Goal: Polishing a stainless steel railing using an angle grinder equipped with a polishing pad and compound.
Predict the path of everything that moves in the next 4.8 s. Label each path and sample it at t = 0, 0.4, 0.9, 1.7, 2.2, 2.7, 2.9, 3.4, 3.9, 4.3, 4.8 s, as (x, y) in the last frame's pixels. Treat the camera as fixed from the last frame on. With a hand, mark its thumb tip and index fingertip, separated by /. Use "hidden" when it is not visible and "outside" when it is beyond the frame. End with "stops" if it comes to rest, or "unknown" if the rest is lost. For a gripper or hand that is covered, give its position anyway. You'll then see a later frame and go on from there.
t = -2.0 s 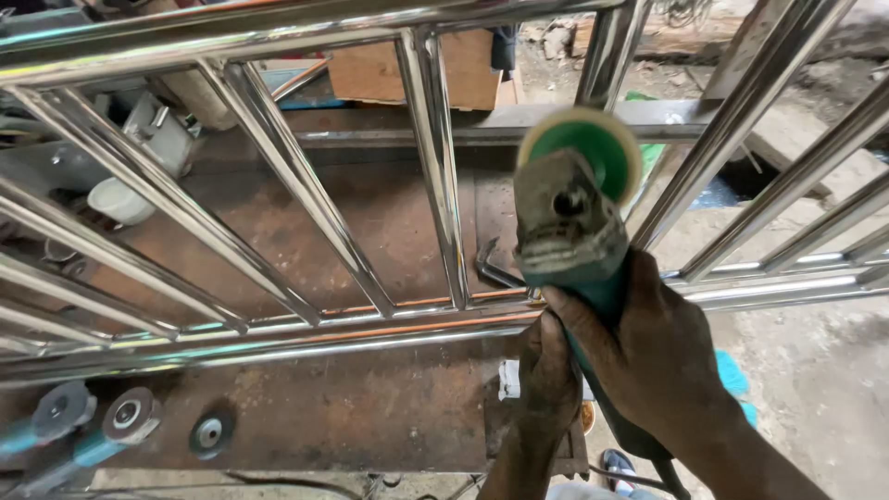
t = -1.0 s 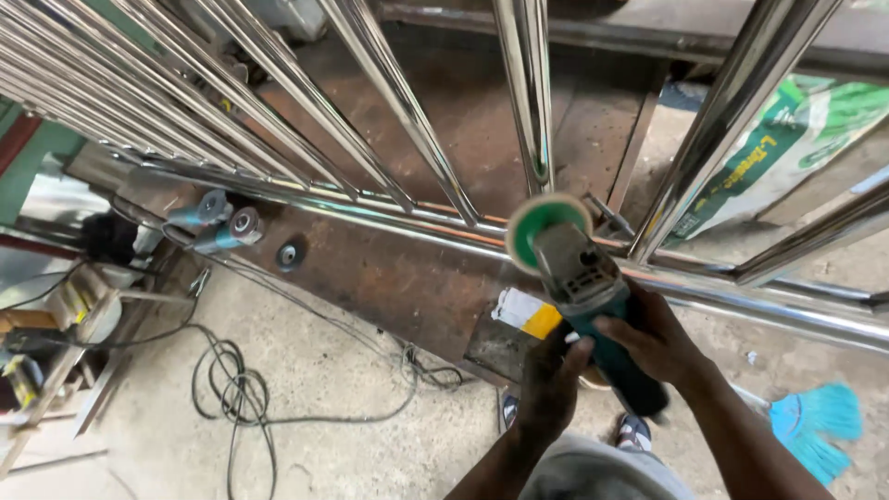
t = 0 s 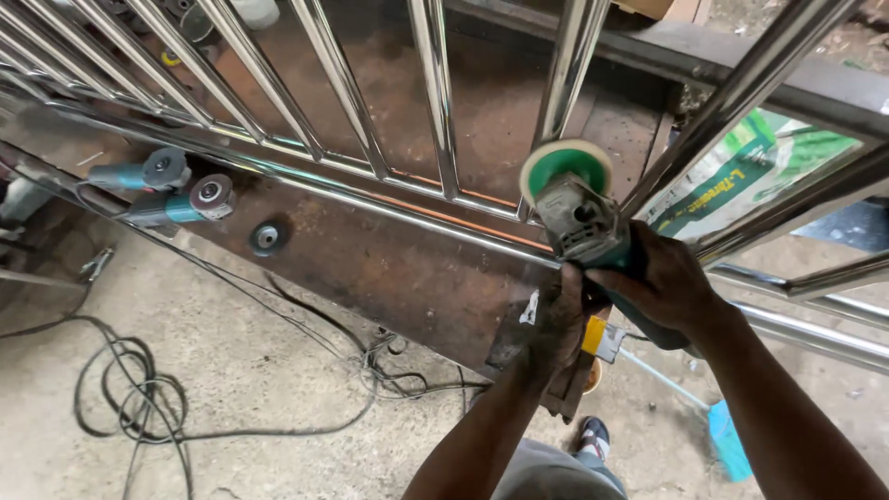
teal angle grinder with green polishing pad: (606, 253) (598, 264) (549, 263) (547, 275) (584, 284) (568, 267) (568, 268) (600, 321) (614, 304) (636, 274) (617, 263)
left hand: (587, 254)/(602, 259) (565, 287)/(589, 295) (495, 273)/(545, 244) (503, 281)/(549, 255) (584, 302)/(574, 292) (613, 308)/(559, 255) (603, 309)/(556, 259) (559, 333)/(607, 345) (575, 317)/(620, 296) (585, 275)/(629, 242) (588, 273)/(611, 248)
right hand: (585, 281)/(608, 237) (570, 294)/(600, 247) (529, 284)/(577, 217) (527, 294)/(574, 265) (588, 294)/(583, 279) (597, 272)/(578, 250) (609, 258)/(570, 251) (581, 334)/(617, 318) (585, 321)/(642, 300) (590, 279)/(671, 242) (580, 274)/(645, 271)

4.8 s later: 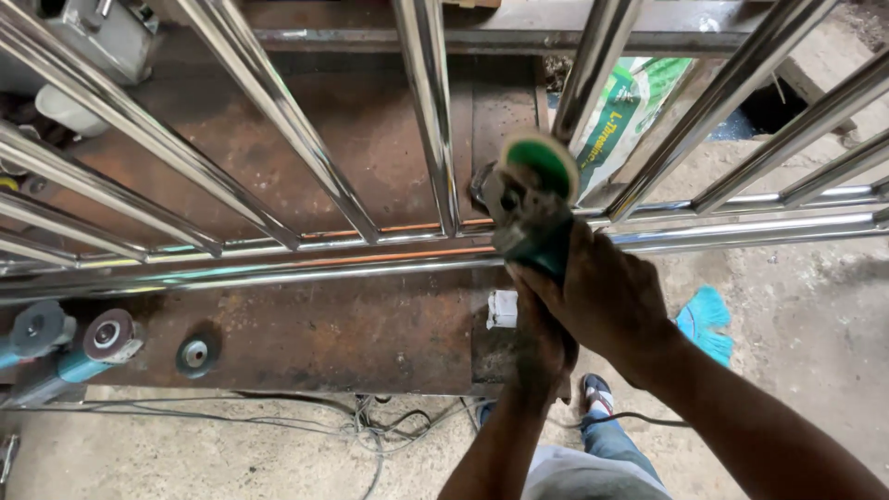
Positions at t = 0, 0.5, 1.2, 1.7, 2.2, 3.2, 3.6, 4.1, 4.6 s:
teal angle grinder with green polishing pad: (545, 250) (566, 287) (590, 266) (639, 375) (630, 387) (665, 377) (657, 326) (675, 291) (706, 257)
polishing compound bar in white and yellow wrapper: (504, 308) (504, 308) (504, 308) (504, 308) (533, 334) (503, 338) (510, 321) stops
left hand: (522, 270)/(535, 235) (560, 320)/(541, 293) (646, 314)/(600, 258) (607, 394)/(581, 353) (543, 361)/(554, 317) (523, 356)/(503, 338) (694, 357)/(665, 323) (722, 324)/(692, 269) (732, 299)/(707, 258)
right hand: (515, 274)/(572, 248) (564, 309)/(590, 264) (601, 261)/(565, 239) (659, 346)/(617, 343) (652, 364)/(619, 372) (700, 360)/(659, 351) (681, 326)/(642, 310) (687, 308)/(646, 291) (747, 279)/(704, 248)

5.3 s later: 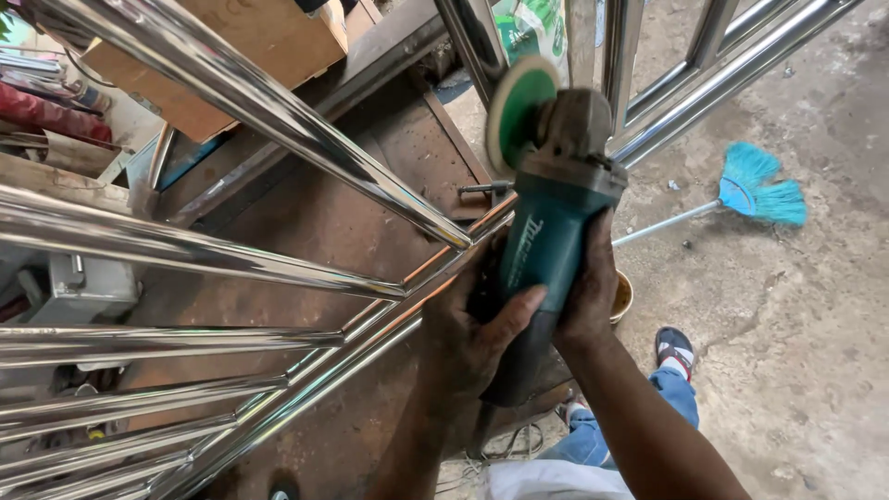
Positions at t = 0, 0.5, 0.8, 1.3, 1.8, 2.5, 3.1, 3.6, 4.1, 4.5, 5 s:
teal angle grinder with green polishing pad: (549, 236) (549, 221) (553, 273) (600, 239) (592, 233) (580, 230) (570, 219) (538, 200) (557, 222) (588, 193) (563, 229)
left hand: (537, 301)/(515, 238) (543, 293)/(509, 234) (545, 318)/(529, 290) (580, 261)/(602, 258) (594, 259)/(602, 245) (577, 250)/(596, 248) (530, 244)/(573, 245) (483, 226)/(524, 207) (513, 240)/(548, 233) (540, 236)/(585, 224) (536, 244)/(578, 264)
right hand: (602, 229)/(574, 187) (628, 194)/(576, 181) (616, 245)/(581, 262) (607, 269)/(607, 218) (608, 255)/(592, 206) (591, 253)/(584, 209) (566, 249)/(592, 198) (536, 222)/(557, 151) (548, 245)/(570, 214) (570, 240)/(573, 180) (561, 256)/(599, 213)

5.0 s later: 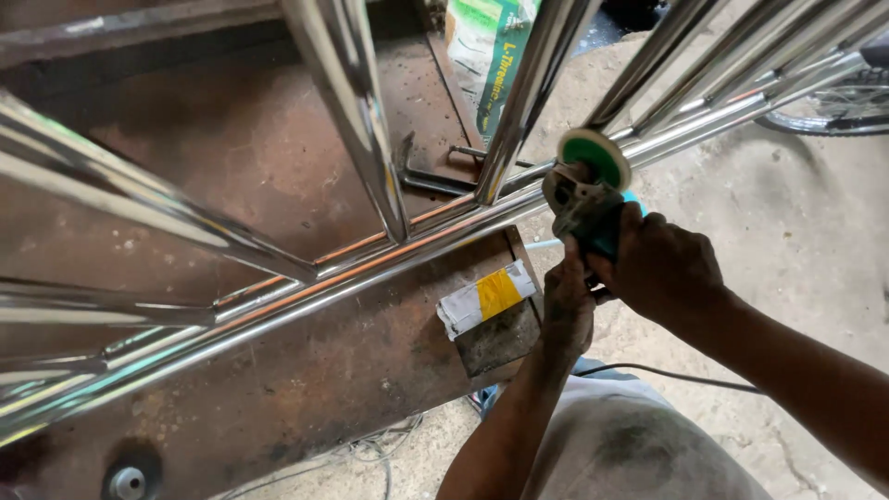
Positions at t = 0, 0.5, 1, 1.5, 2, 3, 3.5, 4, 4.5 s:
teal angle grinder with green polishing pad: (601, 232) (588, 223) (547, 205) (572, 218) (685, 252) (680, 244) (682, 252) (661, 279) (667, 226)
left hand: (570, 240)/(604, 268) (559, 225)/(593, 257) (521, 277)/(526, 253) (519, 273)/(530, 246) unknown
right hand: (592, 257)/(640, 226) (583, 258)/(629, 215) (559, 244)/(616, 191) (598, 252)/(631, 212) (712, 295)/(678, 263) (666, 233)/(622, 237) (668, 235)/(610, 226) (636, 270)/(591, 277) (649, 209)/(611, 224)

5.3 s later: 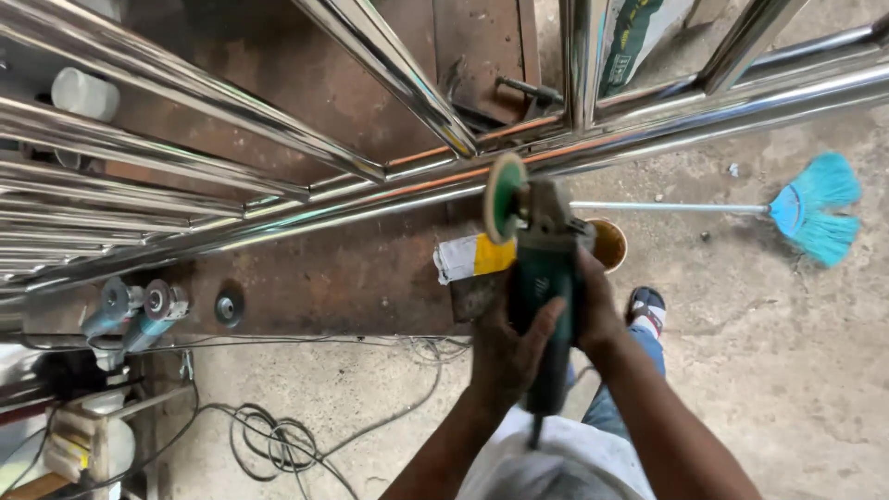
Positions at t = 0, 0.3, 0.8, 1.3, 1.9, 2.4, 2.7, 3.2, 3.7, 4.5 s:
teal angle grinder with green polishing pad: (543, 278) (507, 277) (523, 261) (526, 232) (537, 180) (463, 182) (520, 211) (521, 271) (508, 268) (500, 251)
left hand: (571, 310)/(536, 277) (527, 302)/(489, 264) (549, 278)/(502, 243) (556, 242)/(499, 216) (575, 186)/(517, 163) (545, 206)/(421, 144) (556, 229)/(491, 193) (543, 273)/(508, 249) (524, 286)/(491, 252) (503, 278)/(457, 234)
right hand: (585, 246)/(546, 255) (548, 248)/(507, 244) (562, 227)/(506, 235) (562, 198)/(505, 221) (564, 131)/(517, 158) (519, 82)/(435, 105) (548, 165)/(500, 189) (561, 243)/(513, 253) (554, 250)/(518, 239) (511, 271)/(541, 224)

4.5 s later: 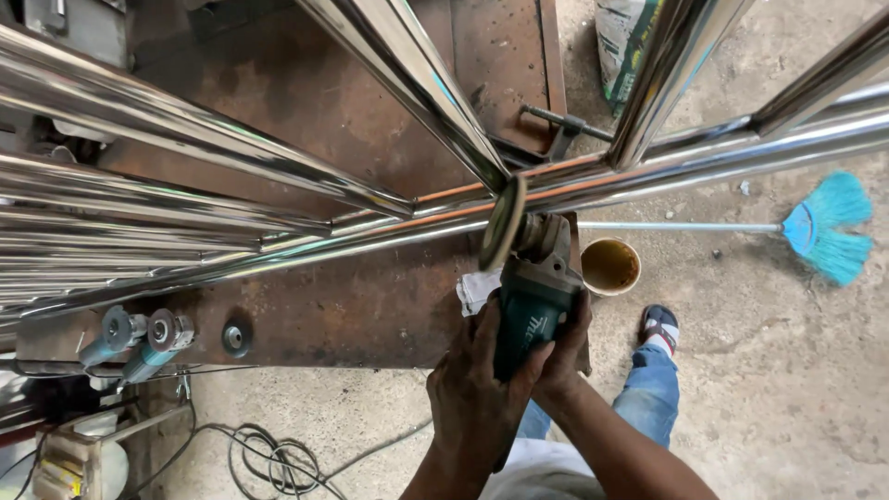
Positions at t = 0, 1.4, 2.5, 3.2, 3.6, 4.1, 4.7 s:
teal angle grinder with green polishing pad: (532, 312) (436, 316) (635, 376) (625, 368) (625, 374) (574, 382) (458, 386)
polishing compound bar in white and yellow wrapper: (479, 290) (479, 290) (504, 284) (519, 285) (524, 289) stops
left hand: (546, 351)/(495, 302) (411, 345)/(433, 321) (498, 297)/(501, 264) (510, 312)/(527, 265) (514, 312)/(529, 267) (505, 380)/(519, 358) (418, 372)/(443, 379)
right hand: (537, 326)/(567, 278) (419, 317)/(437, 321) (651, 335)/(624, 359) (653, 325)/(620, 334) (656, 330)/(621, 336) (569, 374)/(572, 376) (454, 401)/(501, 386)

